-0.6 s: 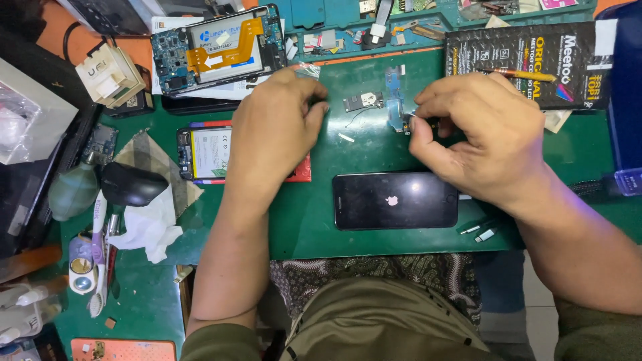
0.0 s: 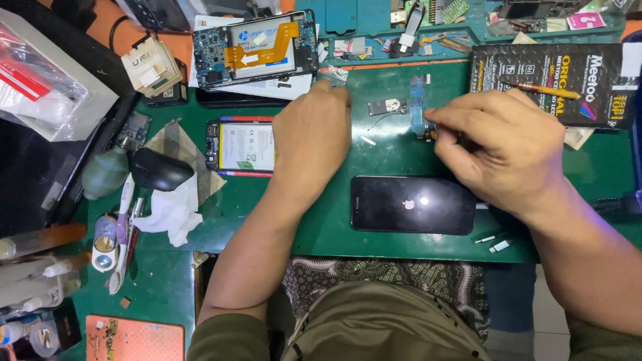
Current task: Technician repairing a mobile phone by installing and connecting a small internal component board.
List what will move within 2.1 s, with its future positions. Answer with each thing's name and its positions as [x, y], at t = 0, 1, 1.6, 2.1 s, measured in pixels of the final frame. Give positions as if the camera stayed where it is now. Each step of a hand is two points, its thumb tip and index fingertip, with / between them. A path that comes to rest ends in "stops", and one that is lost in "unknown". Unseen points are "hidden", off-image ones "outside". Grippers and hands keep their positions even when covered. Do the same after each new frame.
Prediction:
left hand: [324, 116]/[338, 116] [377, 100]/[374, 97] [424, 124]/[429, 107] [422, 126]/[435, 110]
right hand: [441, 118]/[430, 116] [433, 118]/[441, 95] [435, 113]/[447, 109] [434, 117]/[449, 103]

